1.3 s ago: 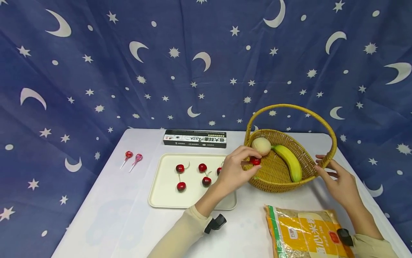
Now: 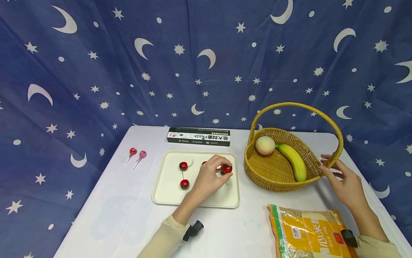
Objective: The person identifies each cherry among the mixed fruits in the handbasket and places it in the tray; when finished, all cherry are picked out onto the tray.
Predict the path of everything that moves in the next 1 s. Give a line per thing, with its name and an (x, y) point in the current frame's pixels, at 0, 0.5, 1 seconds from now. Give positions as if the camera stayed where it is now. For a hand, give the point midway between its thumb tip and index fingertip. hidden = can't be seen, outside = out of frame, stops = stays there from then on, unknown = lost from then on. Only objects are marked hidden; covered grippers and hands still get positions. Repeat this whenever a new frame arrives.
red cherry: (227, 169) (227, 175) (225, 182)
left hand: (231, 170) (231, 178) (229, 184)

